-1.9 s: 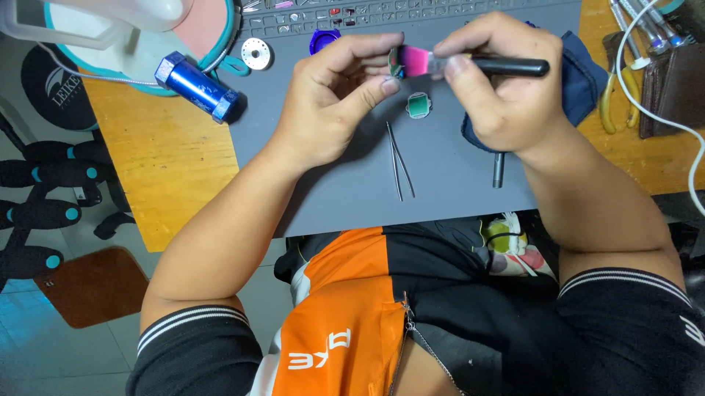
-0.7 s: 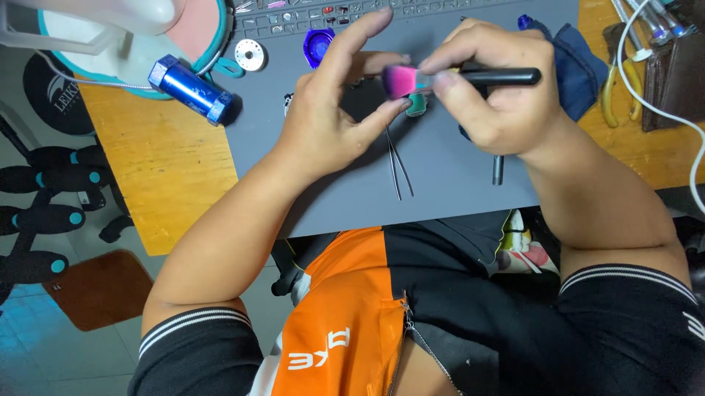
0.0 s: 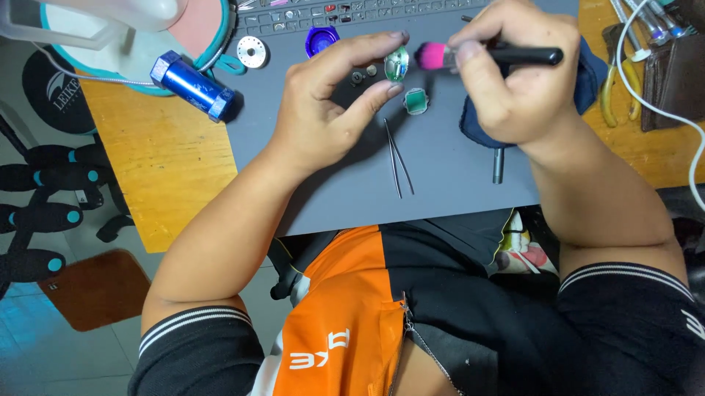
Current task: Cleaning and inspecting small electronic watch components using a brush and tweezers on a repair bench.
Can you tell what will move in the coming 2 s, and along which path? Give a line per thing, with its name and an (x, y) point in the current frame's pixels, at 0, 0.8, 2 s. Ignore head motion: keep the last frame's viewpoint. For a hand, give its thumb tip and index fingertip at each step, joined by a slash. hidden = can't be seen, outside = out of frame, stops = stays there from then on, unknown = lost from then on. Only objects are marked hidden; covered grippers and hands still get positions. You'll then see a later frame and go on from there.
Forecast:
pink-bristled brush with black handle: (488, 55) (485, 78) (485, 74)
left hand: (397, 85)/(397, 42) (398, 100)/(405, 45) (389, 92)/(406, 44)
right hand: (465, 45)/(455, 47) (465, 76)/(452, 57) (459, 60)/(450, 57)

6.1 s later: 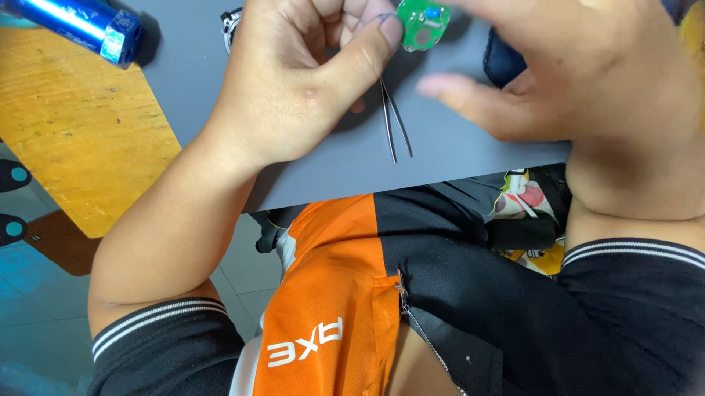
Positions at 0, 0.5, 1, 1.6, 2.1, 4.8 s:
round green watch circuit board: (422, 22) (424, 6) outside outside outside (428, 57)

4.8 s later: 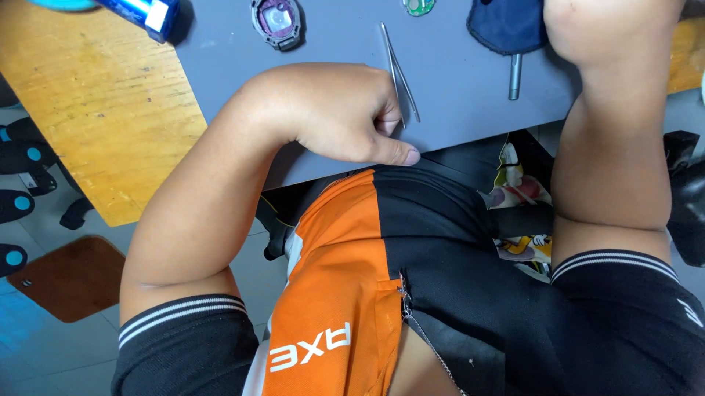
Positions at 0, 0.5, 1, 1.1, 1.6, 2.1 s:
dark gray precision screwdriver: (514, 75) (514, 75) (514, 75) (514, 75) (534, 15) (443, 47)
left hand: (415, 159)/(358, 147) (350, 39)/(334, 62) (397, 81)/(360, 93) (397, 79)/(361, 93) (416, 126)/(384, 121) (438, 22)/(445, 23)

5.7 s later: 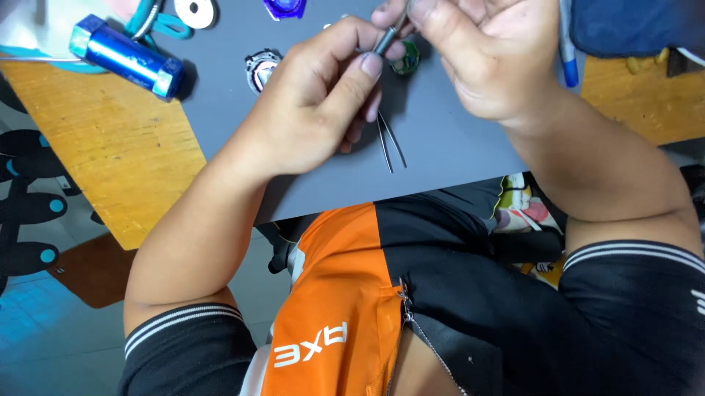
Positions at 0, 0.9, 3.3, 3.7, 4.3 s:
dark gray precision screwdriver: (381, 46) (377, 40) hidden hidden (500, 19)
left hand: (376, 59)/(394, 61) (379, 54)/(389, 38) (399, 136)/(340, 136) (387, 82)/(379, 89) (349, 10)/(356, 39)
right hand: outside/(396, 13) (420, 1)/outside unknown

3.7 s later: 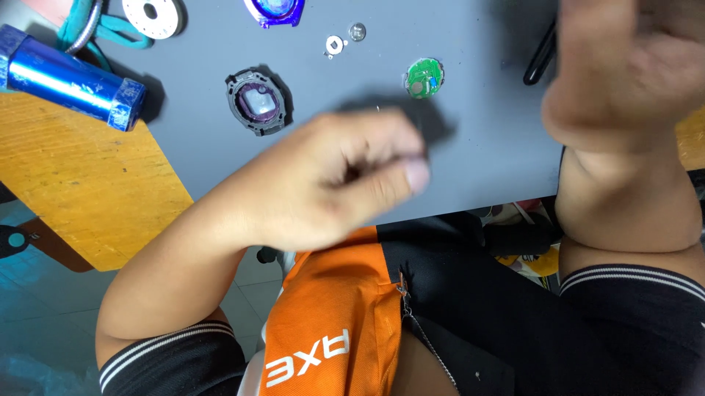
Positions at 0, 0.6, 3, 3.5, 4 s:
dark gray precision screwdriver: hidden (568, 103) hidden hidden (559, 137)
left hand: (418, 174)/(406, 174) (381, 100)/(384, 123) (434, 150)/(424, 101) (431, 152)/(421, 100) (432, 151)/(418, 97)

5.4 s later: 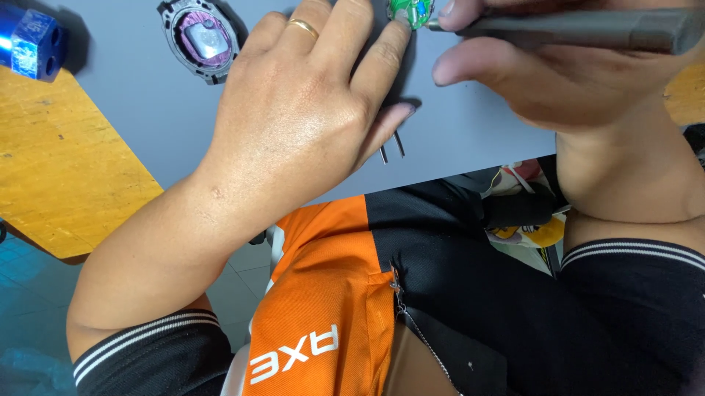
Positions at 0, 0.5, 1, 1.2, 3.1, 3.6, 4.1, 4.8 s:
dark gray precision screwdriver: (562, 27) (555, 31) (547, 34) (552, 48) hidden hidden hidden outside
left hand: (414, 99)/(392, 17) (416, 99)/(395, 16) (415, 100)/(396, 14) (416, 101)/(397, 15) (404, 110)/(383, 27) (417, 105)/(388, 53) (297, 1)/(302, 41) outside/(318, 18)

